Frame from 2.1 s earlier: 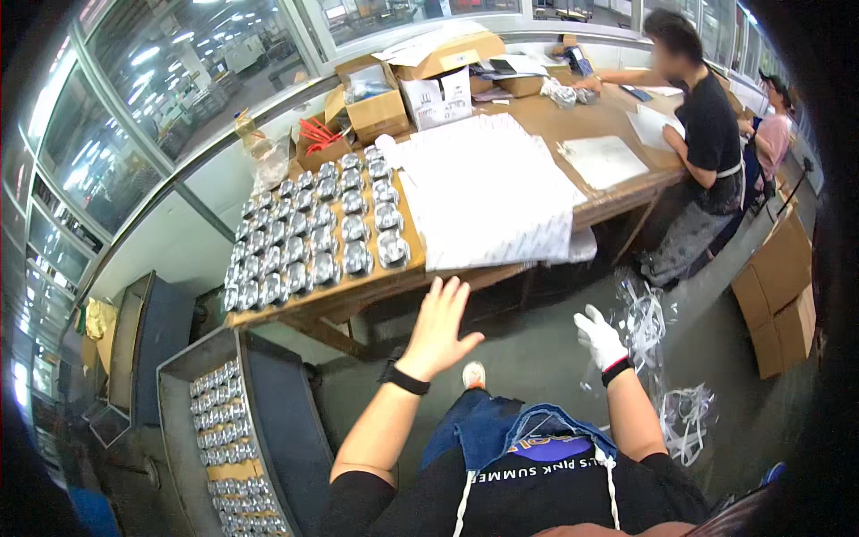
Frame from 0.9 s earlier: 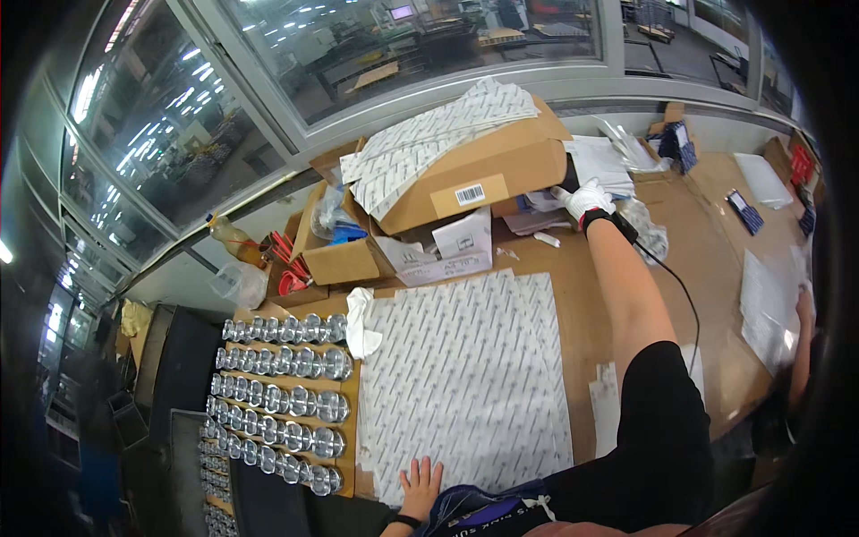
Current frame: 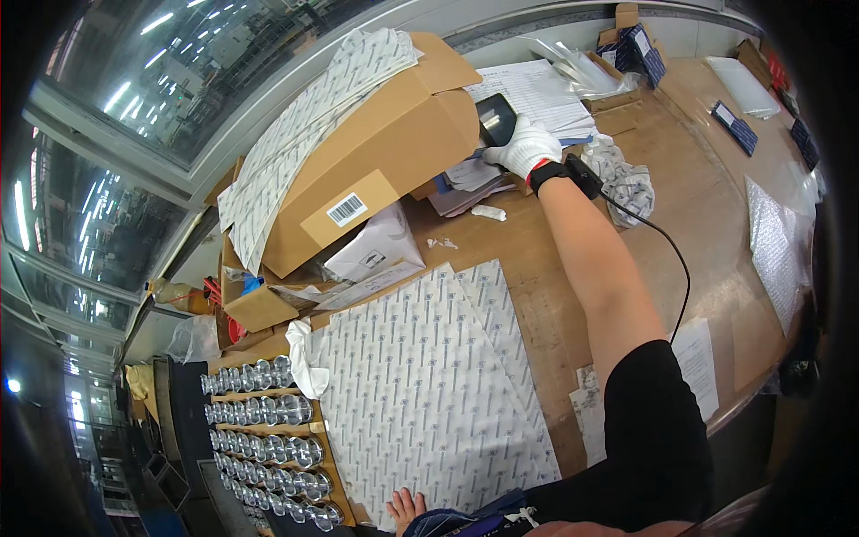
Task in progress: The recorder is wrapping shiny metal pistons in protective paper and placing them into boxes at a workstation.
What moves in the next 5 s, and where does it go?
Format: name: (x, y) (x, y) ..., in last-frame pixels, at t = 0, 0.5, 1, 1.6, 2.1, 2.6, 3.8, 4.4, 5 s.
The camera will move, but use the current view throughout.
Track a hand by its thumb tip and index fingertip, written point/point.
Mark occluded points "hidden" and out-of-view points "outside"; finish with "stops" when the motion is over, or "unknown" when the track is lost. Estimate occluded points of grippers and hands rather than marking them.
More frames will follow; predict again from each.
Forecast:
shiny metal piston: (315, 486) (315, 486) (315, 486) (315, 486) (315, 486) (324, 471) (461, 491) (456, 470) (439, 473)
printed wrapping paper sheet: (423, 396) (423, 396) (423, 396) (423, 396) (423, 396) (423, 396) (434, 425) (464, 422) (462, 428)
left hand: (431, 512)/(421, 495) (428, 510)/(414, 492) (433, 509)/(421, 491) (436, 500)/(427, 485) (468, 503)/(439, 473) (437, 508)/(438, 497) (446, 514)/(440, 515) (448, 441)/(430, 419) (451, 491)/(443, 439)
right hand: (490, 157)/(527, 124) (490, 156)/(527, 124) (499, 150)/(534, 122) (516, 162)/(530, 129) (436, 426)/(418, 396) (338, 468)/(337, 464) (464, 489)/(482, 482) (469, 472)/(466, 449) (445, 466)/(433, 455)

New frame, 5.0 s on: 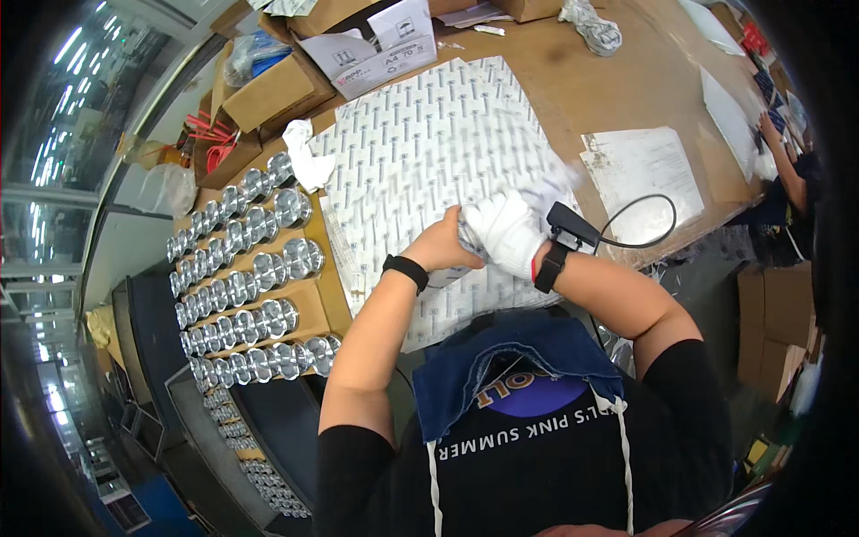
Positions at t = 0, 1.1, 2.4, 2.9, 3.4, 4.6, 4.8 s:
shiny metal piston: (474, 235) (495, 206) (486, 259) (479, 262) (486, 261) (551, 90) (551, 90)
printed wrapping paper sheet: (474, 222) (497, 206) (486, 260) (477, 263) (483, 261) (551, 90) (551, 90)
left hand: (484, 269)/(465, 212) (516, 237)/(471, 189) (476, 266)/(468, 235) (464, 269)/(460, 240) (459, 268)/(443, 242) (464, 288)/(433, 260) (461, 293)/(431, 263)
right hand: (477, 231)/(471, 201) (504, 211)/(499, 173) (487, 270)/(483, 230) (481, 267)/(477, 229) (487, 251)/(489, 230) (546, 80)/(548, 55) (577, 50)/(590, 20)

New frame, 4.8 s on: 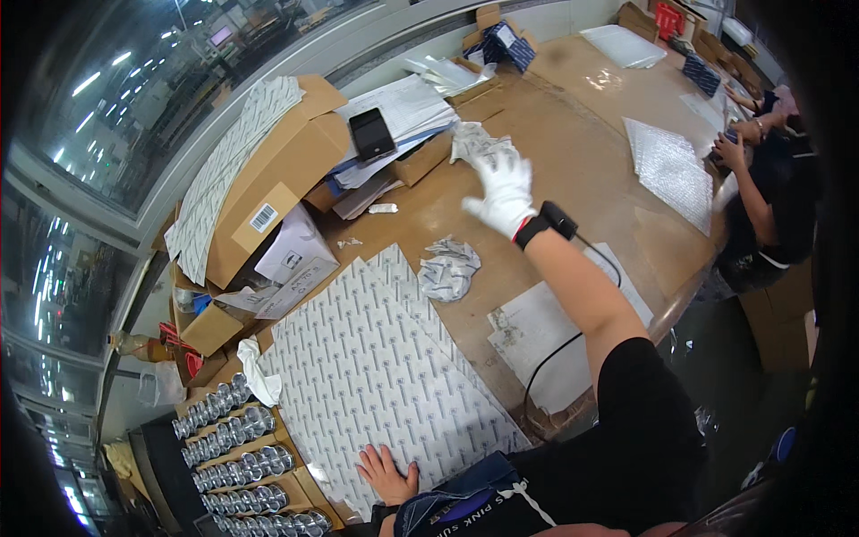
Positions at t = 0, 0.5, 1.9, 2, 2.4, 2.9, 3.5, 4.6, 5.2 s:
shiny metal piston: (448, 270) (448, 270) (444, 249) stops
shiny metal piston: (277, 460) (277, 460) (277, 460) (277, 460) (277, 460) (289, 458) (399, 485) (378, 445) (369, 443)
paper-wrapped piston: (489, 149) (511, 134) (634, 158) stops
printed wrapping paper sheet: (448, 270) (448, 270) (444, 249) stops
printed wrapping paper sheet: (376, 383) (376, 383) (376, 383) (376, 383) (376, 383) (384, 387) (372, 422) (386, 407) (382, 413)
left hand: (414, 466)/(382, 447) (415, 474)/(383, 458) (430, 448)/(395, 431) (428, 447)/(391, 430) (423, 493)/(415, 478) (422, 495)/(419, 492) (403, 503)/(401, 501) (372, 411)/(364, 400) (390, 450)/(363, 418)
right hand: (470, 205)/(476, 159) (522, 164)/(523, 131) (453, 266)/(430, 253) (442, 271)/(415, 255) (319, 442)/(296, 431) (300, 443)/(298, 436) (417, 467)/(427, 471) (404, 448)/(372, 428) (397, 450)/(385, 417)

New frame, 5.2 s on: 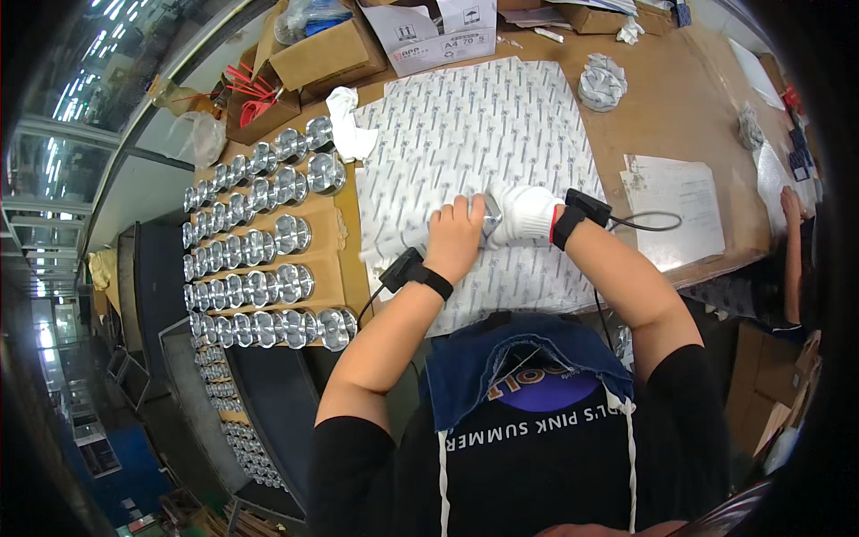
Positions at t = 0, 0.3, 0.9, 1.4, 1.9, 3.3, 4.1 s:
shiny metal piston: (489, 219) (490, 221) (501, 191) (504, 194) (511, 233) (614, 114) (614, 114)
shiny metal piston: (336, 328) (336, 328) (336, 328) (336, 328) (336, 328) (336, 328) (370, 311)
printed wrapping paper sheet: (483, 208) (482, 221) (495, 195) (489, 195) (506, 233) (614, 114) (614, 114)
printed wrapping paper sheet: hidden hidden (505, 145) (505, 145) (505, 145) (505, 145) (438, 212)
left hand: (478, 252)/(474, 197) (469, 243)/(463, 181) (504, 230)/(488, 186) (477, 203)/(465, 166) (498, 242)/(487, 205) (468, 324)/(474, 289) (483, 304)/(485, 288)
right hand: (499, 247)/(496, 207) (503, 243)/(496, 205) (506, 210)/(508, 161) (498, 230)/(523, 161) (505, 259)/(512, 202) (563, 113)/(550, 75) (390, 310)/(394, 297)

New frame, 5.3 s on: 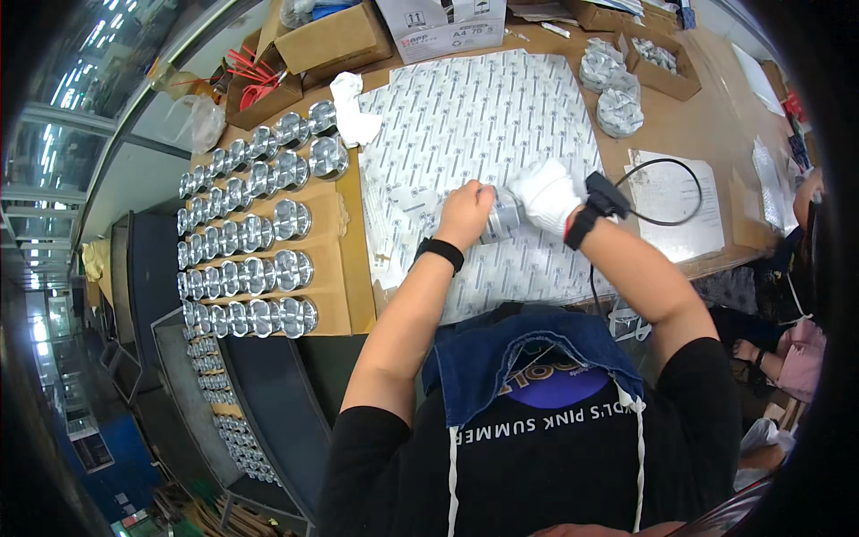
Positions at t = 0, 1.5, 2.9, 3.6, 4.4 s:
shiny metal piston: (501, 213) (494, 176) (556, 213) (542, 232) (626, 172)
printed wrapping paper sheet: (483, 195) (493, 177) (552, 212) (542, 232) (625, 172)
left hand: (489, 195)/(483, 193) (479, 225)/(474, 155) (523, 232)/(509, 187) (533, 234)/(532, 211) (601, 173)/(598, 148)
right hand: (526, 208)/(514, 195) (518, 207)/(514, 156) (543, 242)/(567, 191) (543, 239)/(559, 219) (646, 128)/(642, 101)

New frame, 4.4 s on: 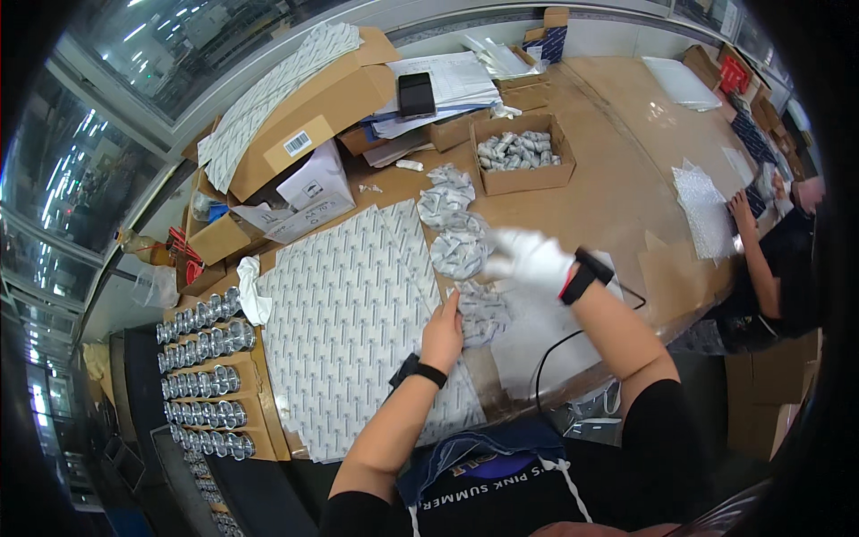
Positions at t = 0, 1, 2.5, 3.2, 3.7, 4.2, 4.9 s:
shiny metal piston: (444, 200) (444, 200) (449, 188) (555, 205) (594, 174) (596, 182) (596, 182)
shiny metal piston: (460, 250) (460, 250) (461, 238) (585, 240) (620, 217) (609, 216) (609, 216)
shiny metal piston: (481, 311) (480, 299) (466, 298) (602, 283) (626, 268) (628, 249) (628, 249)
printed wrapping paper sheet: (444, 200) (444, 200) (449, 188) (555, 205) (594, 174) (596, 182) (596, 182)
printed wrapping paper sheet: (460, 250) (460, 250) (461, 238) (585, 240) (620, 217) (609, 216) (609, 216)
printed wrapping paper sheet: (481, 311) (480, 299) (466, 298) (602, 283) (626, 268) (628, 249) (628, 249)
left hand: (459, 316)/(455, 290) (445, 305)/(428, 275) (454, 206)/(438, 184) (571, 228)/(558, 208) (610, 199)/(593, 176) (407, 385)/(401, 380) outside
right hand: (494, 260)/(492, 226) (525, 153)/(519, 132) (463, 332)/(446, 298) (590, 323)/(590, 292) (617, 296)/(615, 260) (596, 302)/(596, 256) (266, 367)/(261, 343)

